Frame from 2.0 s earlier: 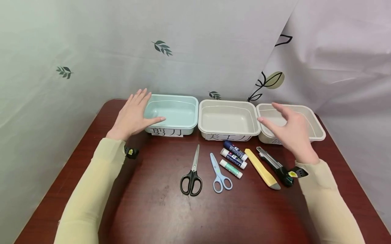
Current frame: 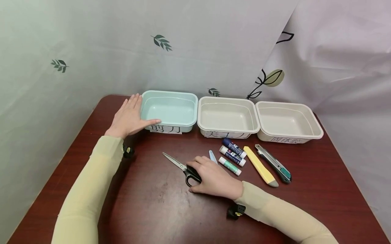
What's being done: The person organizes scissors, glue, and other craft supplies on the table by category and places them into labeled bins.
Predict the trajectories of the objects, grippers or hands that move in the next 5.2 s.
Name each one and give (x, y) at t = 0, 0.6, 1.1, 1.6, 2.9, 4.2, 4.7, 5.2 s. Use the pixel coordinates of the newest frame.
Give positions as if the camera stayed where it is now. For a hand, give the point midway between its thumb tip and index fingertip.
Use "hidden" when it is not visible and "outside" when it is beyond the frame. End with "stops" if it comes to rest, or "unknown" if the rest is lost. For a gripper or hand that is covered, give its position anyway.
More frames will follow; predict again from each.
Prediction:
black-handled scissors: (186, 169) (188, 167) (201, 144) (191, 107) (175, 114) stops
right hand: (184, 178) (191, 176) (202, 151) (193, 114) (176, 96) (210, 133) (212, 157) (213, 174)

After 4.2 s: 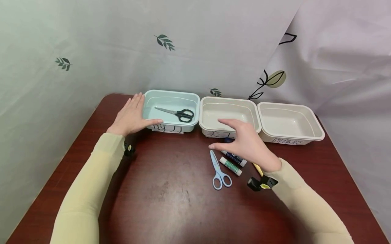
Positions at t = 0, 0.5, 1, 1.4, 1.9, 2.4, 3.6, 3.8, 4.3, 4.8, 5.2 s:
light blue scissors: (219, 172) (219, 172) (219, 172) (219, 172) (216, 172) (213, 174) (210, 169) (210, 166) (210, 154) (210, 144) (206, 127)
right hand: (212, 133) (213, 157) (214, 174) (214, 182) (211, 182) (212, 182) (211, 175) (210, 171) (209, 162) (209, 149) (206, 133)

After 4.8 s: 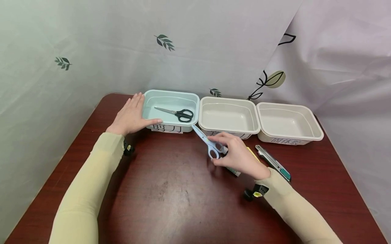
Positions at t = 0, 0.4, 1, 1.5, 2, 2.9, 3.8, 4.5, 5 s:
light blue scissors: (209, 144) (206, 127) (203, 109) (188, 96) (176, 101) (168, 117) stops
right hand: (208, 149) (205, 133) (201, 114) (186, 101) (174, 103) (174, 98) (192, 98) (217, 106) (233, 113)

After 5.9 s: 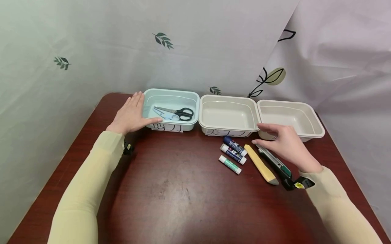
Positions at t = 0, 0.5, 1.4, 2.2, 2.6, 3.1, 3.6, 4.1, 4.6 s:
yellow utility knife: (261, 165) (261, 165) (261, 165) (261, 165) (261, 165) (261, 164) (261, 157) (261, 142) (257, 127)
right hand: (254, 134) (257, 146) (262, 166) (262, 172) (262, 172) (263, 171) (265, 164) (264, 148) (261, 134)

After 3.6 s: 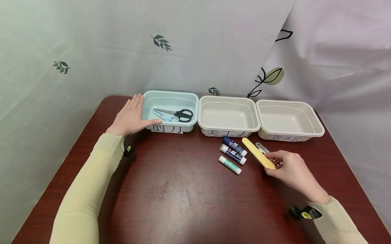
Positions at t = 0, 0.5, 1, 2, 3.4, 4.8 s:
yellow utility knife: (261, 157) (260, 142) (256, 127) (241, 106) (224, 119) (224, 119)
right hand: (265, 164) (264, 148) (260, 134) (247, 110) (232, 111) (247, 113)

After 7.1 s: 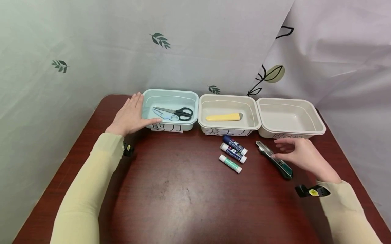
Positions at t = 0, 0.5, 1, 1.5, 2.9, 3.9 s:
green and silver utility knife: (274, 159) (274, 159) (274, 159) (274, 160) (274, 157) (273, 148)
right hand: (273, 150) (272, 157) (272, 159) (272, 160) (274, 159) (271, 150)

